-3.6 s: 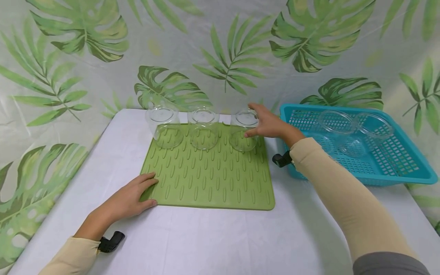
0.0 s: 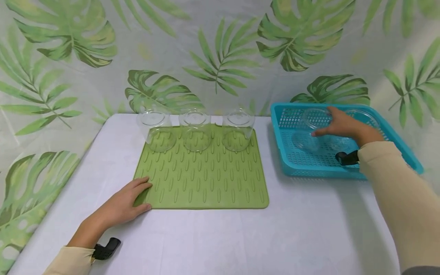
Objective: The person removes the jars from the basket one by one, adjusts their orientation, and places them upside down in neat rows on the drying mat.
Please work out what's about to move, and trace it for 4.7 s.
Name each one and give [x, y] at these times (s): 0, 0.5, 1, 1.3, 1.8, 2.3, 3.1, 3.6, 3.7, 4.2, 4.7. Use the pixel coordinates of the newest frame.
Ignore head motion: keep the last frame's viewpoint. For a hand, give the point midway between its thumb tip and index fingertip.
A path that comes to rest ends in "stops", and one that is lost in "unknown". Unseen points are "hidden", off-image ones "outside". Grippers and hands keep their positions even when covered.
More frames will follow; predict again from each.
clear plastic jar: [312, 129] [311, 128] [324, 119] [337, 110] [333, 105] [297, 110] [261, 134] [242, 144] [241, 145] [235, 149] [233, 159]
right hand: [321, 119] [321, 117] [334, 105] [350, 99] [340, 93] [301, 107] [254, 132] [235, 144] [233, 145] [226, 150] [226, 157]

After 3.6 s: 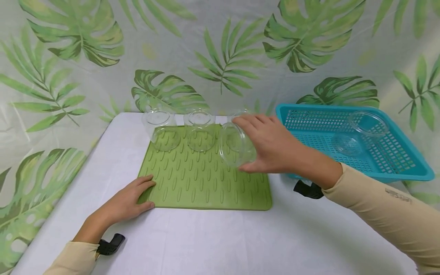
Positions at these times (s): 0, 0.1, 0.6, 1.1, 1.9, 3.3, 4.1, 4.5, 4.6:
clear plastic jar: [246, 145] [245, 146] [239, 151] [237, 160] [227, 164] [222, 167] [234, 152] stops
right hand: [239, 146] [237, 147] [230, 151] [230, 158] [222, 165] [229, 170] [252, 148] stops

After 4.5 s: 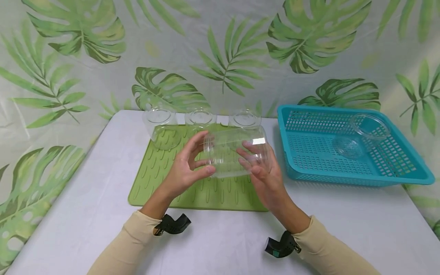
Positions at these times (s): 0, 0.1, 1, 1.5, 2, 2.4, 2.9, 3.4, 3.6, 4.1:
clear plastic jar: [236, 153] [235, 153] [252, 166] [229, 161] [195, 154] [178, 157] [169, 156] [166, 158] stops
left hand: [216, 148] [215, 148] [160, 182] [151, 193] [147, 195] stops
right hand: [256, 149] [255, 148] [268, 163] [240, 156] [202, 150] [184, 149] [174, 147] [170, 147] stops

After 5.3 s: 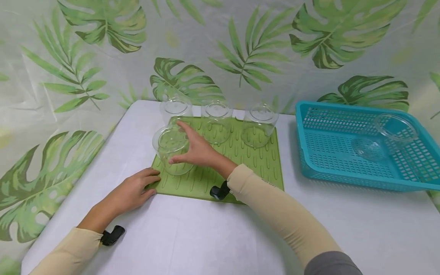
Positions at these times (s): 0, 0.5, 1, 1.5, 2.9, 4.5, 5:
right hand: [176, 139] [175, 140] [176, 141] [208, 154] [406, 133] unknown

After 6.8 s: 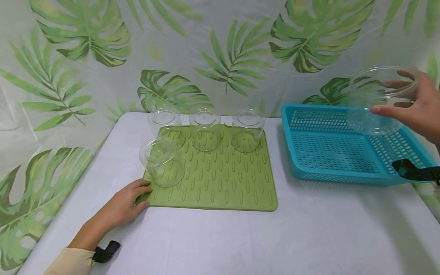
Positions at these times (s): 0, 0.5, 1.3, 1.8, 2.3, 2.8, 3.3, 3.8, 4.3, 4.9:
clear plastic jar: [380, 101] [349, 98] [307, 101] [276, 114] [241, 142] [229, 154] [226, 162] [230, 161] [236, 157] [239, 160]
right hand: [386, 88] [353, 88] [308, 99] [276, 111] [235, 141] [223, 153] [219, 162] [224, 160] [235, 157] [236, 161]

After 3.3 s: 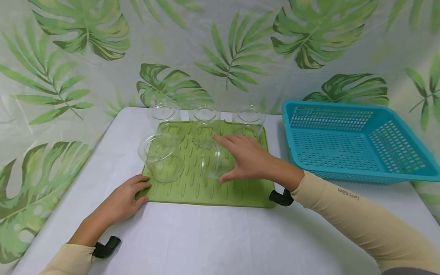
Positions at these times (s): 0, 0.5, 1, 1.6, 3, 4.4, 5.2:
clear plastic jar: [225, 159] [230, 158] [236, 154] [239, 157] [245, 160] [272, 148] [282, 153]
left hand: [154, 190] [127, 170] [202, 151] [234, 154] [224, 151] [171, 169] [143, 191]
right hand: [218, 158] [224, 157] [235, 154] [235, 158] [261, 157] [297, 145] [303, 150]

